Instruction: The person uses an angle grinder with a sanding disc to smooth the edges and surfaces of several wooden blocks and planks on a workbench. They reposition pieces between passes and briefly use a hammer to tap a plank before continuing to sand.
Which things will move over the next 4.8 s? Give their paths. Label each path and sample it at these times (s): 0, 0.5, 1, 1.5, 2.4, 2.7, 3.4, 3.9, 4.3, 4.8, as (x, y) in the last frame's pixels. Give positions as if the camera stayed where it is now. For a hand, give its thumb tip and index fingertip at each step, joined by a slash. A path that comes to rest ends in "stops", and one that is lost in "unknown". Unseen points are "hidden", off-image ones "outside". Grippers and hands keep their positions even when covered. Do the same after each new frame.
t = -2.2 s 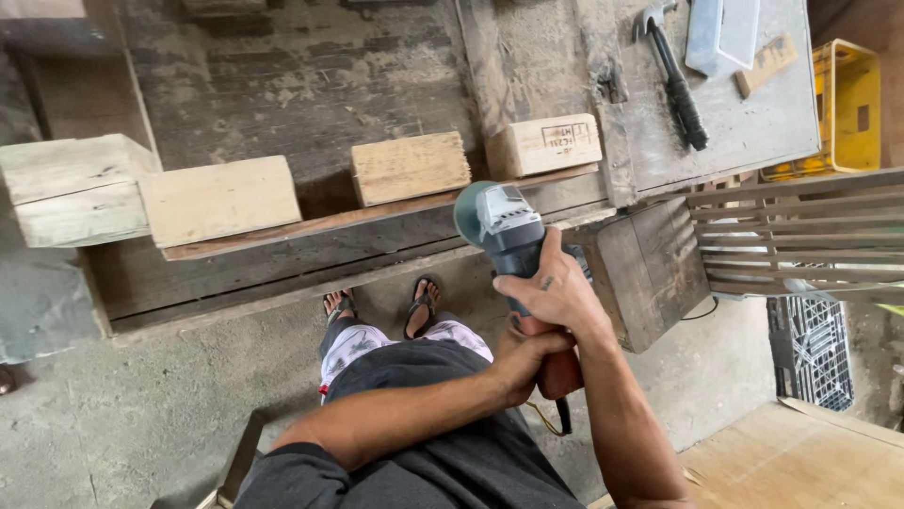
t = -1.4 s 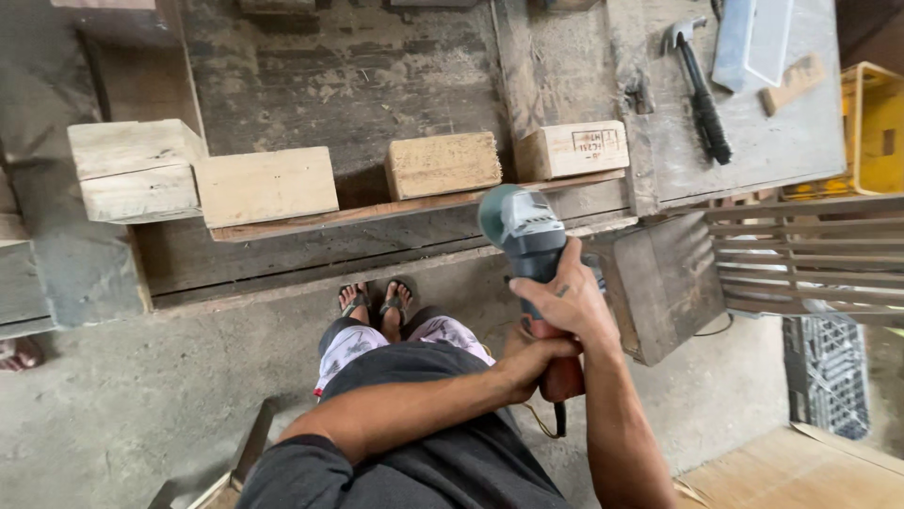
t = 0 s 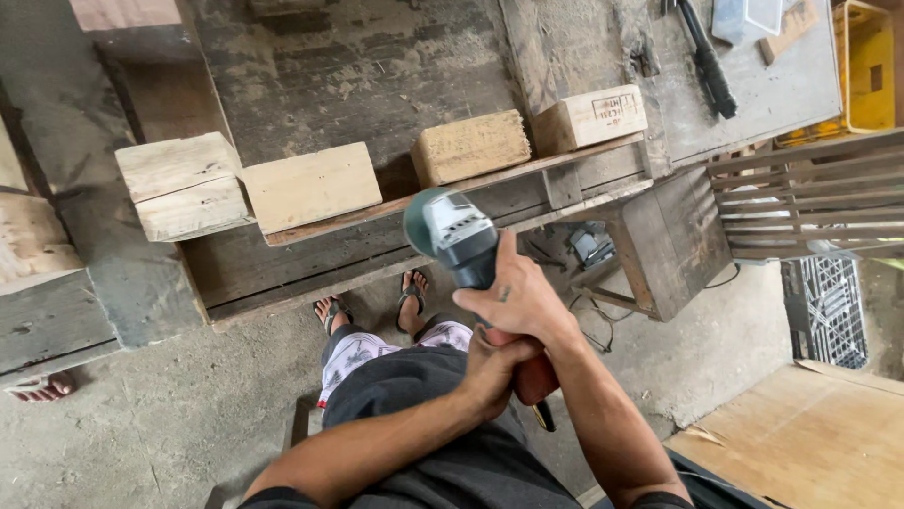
orange and gray angle grinder: (484, 283) (575, 253) (622, 237) (661, 217) (460, 286) (399, 307) (478, 283) (426, 300) (518, 281) (447, 237)
left hand: (532, 344)/(523, 317) (611, 305)/(604, 291) (660, 292)/(654, 277) (698, 261)/(691, 242) (518, 344)/(506, 314) (466, 355)/(457, 330) (533, 339)/(519, 309) (491, 351)/(485, 331) (569, 343)/(562, 321) (499, 297)/(494, 265)
right hand: (462, 296)/(505, 247) (555, 253)/(596, 226) (605, 238)/(639, 211) (645, 202)/(681, 184) (439, 306)/(474, 248) (377, 330)/(408, 265) (452, 292)/(508, 223) (407, 319)/(443, 254) (492, 288)/(534, 238) (418, 245)/(467, 187)

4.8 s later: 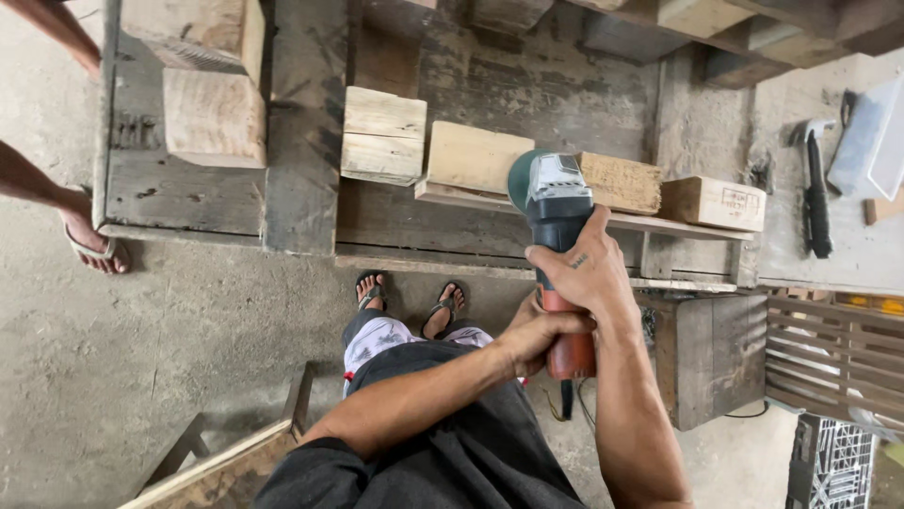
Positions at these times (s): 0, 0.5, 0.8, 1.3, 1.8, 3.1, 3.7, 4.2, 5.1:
orange and gray angle grinder: (559, 254) (569, 255) (540, 253) (506, 236) (514, 219) (506, 192) (511, 239) (548, 254) (575, 253)
left hand: (591, 324)/(590, 295) (593, 330)/(594, 301) (572, 325)/(575, 298) (545, 298)/(546, 267) (554, 280)/(553, 250) (536, 263)/(544, 245) (536, 323)/(543, 289) (566, 328)/(572, 303) (606, 321)/(608, 298)
right hand: (534, 252)/(592, 219) (541, 254)/(599, 225) (514, 260)/(568, 224) (482, 244)/(522, 191) (495, 229)/(532, 183) (482, 195)/(535, 160) (482, 249)/(534, 215) (524, 251)/(572, 235) (550, 242)/(604, 224)

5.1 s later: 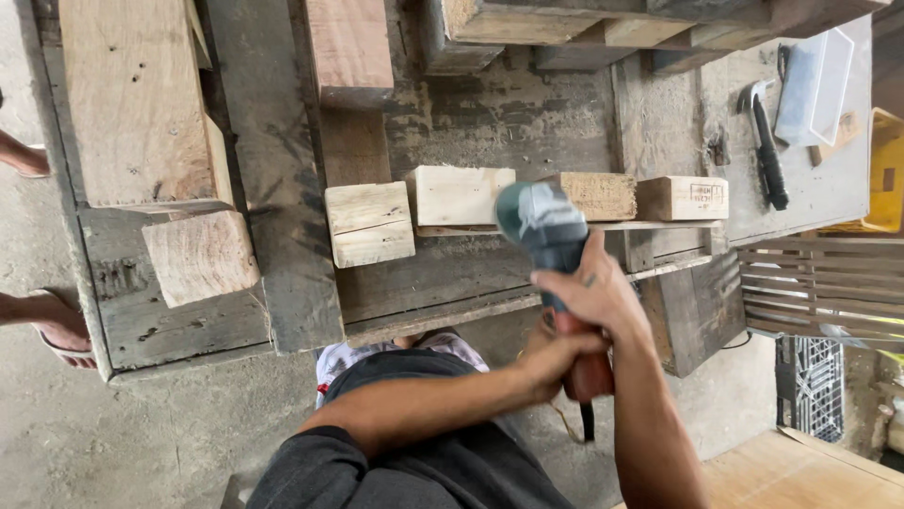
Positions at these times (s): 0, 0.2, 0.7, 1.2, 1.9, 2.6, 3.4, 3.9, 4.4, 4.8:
orange and gray angle grinder: (562, 279) (564, 268) (547, 290) (558, 257) (527, 252) (557, 288) (620, 245) (649, 273) (633, 271) (643, 271)
left hand: (604, 340)/(600, 314) (600, 329)/(596, 310) (595, 346)/(587, 316) (596, 320)/(590, 298) (568, 312)/(566, 292) (581, 360)/(585, 335) (647, 306)/(641, 283) (667, 337)/(668, 315) (659, 329)/(654, 313) (675, 326)/(666, 311)
right hand: (538, 275)/(583, 243) (541, 265)/(584, 237) (523, 282)/(567, 243) (533, 259)/(578, 228) (504, 257)/(551, 219) (534, 289)/(585, 257) (604, 253)/(647, 216) (631, 272)/(673, 251) (620, 270)/(655, 251) (628, 269)/(659, 249)

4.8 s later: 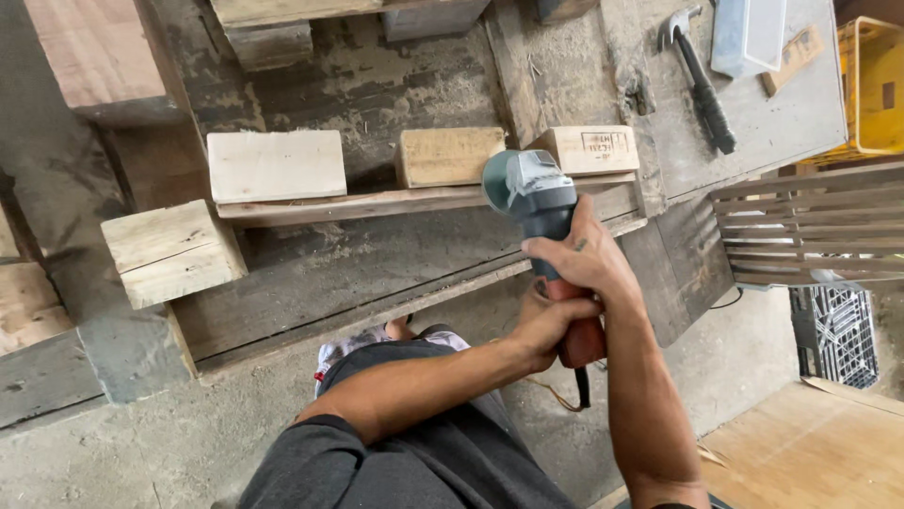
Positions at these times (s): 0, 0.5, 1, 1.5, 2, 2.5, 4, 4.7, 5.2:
orange and gray angle grinder: (554, 249) (552, 255) (546, 215) (555, 250) (520, 209) (529, 225) (572, 241) (519, 235) (518, 205)
left hand: (592, 306)/(586, 289) (597, 307)/(589, 292) (592, 257)/(581, 247) (595, 307)/(583, 285) (564, 264)/(556, 238) (571, 289)/(565, 256) (596, 320)/(600, 288) (552, 309)/(556, 279) (547, 260)/(551, 241)
right hand: (534, 249)/(574, 220) (540, 245)/(567, 211) (530, 198)/(548, 178) (536, 246)/(566, 215) (491, 221)/(531, 175) (496, 227)/(547, 181) (544, 242)/(602, 206) (493, 243)/(543, 202) (489, 197)/(542, 163)

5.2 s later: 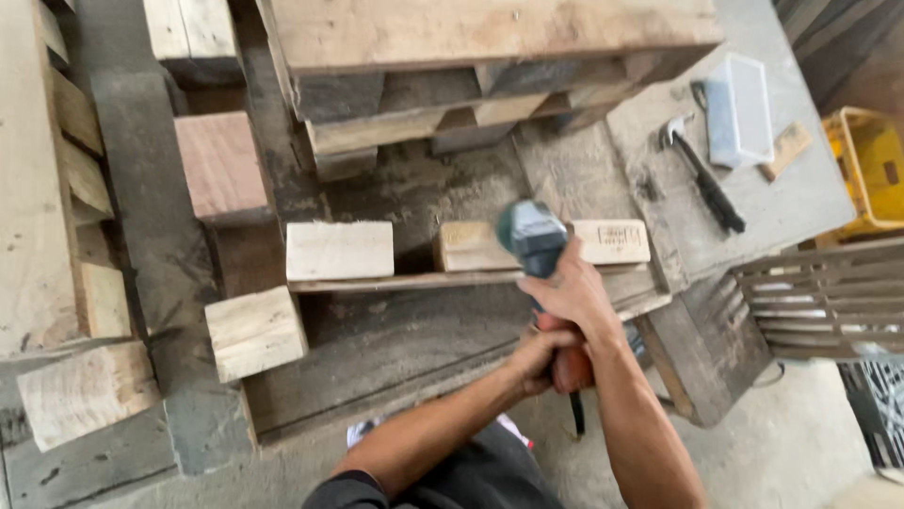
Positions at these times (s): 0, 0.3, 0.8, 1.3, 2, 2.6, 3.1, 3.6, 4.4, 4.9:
orange and gray angle grinder: (548, 286) (556, 288) (499, 300) (572, 314) (571, 288) (522, 277) (513, 289) (517, 320) (681, 373) (662, 426)
left hand: (579, 336)/(581, 319) (590, 343)/(592, 321) (540, 362)/(545, 333) (604, 376)/(602, 352) (606, 334)/(603, 317) (568, 317)/(562, 297) (552, 346)/(554, 319) (557, 383)/(556, 355) (659, 448)/(635, 399) (535, 276)/(550, 196)
right hand: (522, 279)/(568, 248) (532, 288)/(575, 260) (482, 307)/(520, 270) (553, 314)/(598, 288) (547, 281)/(593, 259) (499, 277)/(537, 237) (491, 295)/(529, 255) (494, 329)/(537, 286) (666, 383)/(666, 367) (666, 423)/(659, 409)

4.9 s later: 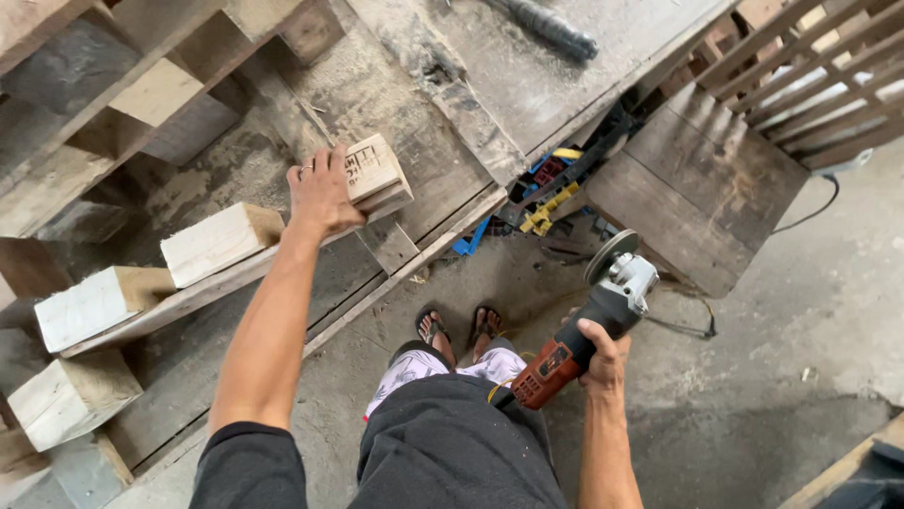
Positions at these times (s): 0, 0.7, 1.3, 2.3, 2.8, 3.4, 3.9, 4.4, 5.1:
orange and gray angle grinder: (586, 328) (601, 303) (544, 308) (464, 369) (467, 367) (462, 364) (468, 364) (471, 371) (469, 390)
wooden plank with three attached blocks: (226, 252) (222, 276) (241, 268) (248, 274) (250, 279) stops
left hand: (368, 230)/(343, 139) (382, 244)/(384, 204) (361, 284)/(369, 215) (352, 310)/(354, 225) (355, 307)/(353, 219) (357, 307)/(356, 216) (358, 307)/(357, 213) (358, 310)/(360, 215) (352, 318)/(359, 233)
right hand: (584, 325)/(585, 309) (583, 290)/(589, 268) (528, 302)/(527, 281) (450, 370)/(446, 353) (450, 364)/(445, 348) (449, 368)/(446, 344) (448, 362)/(449, 339) (452, 361)/(451, 342) (455, 378)/(446, 369)

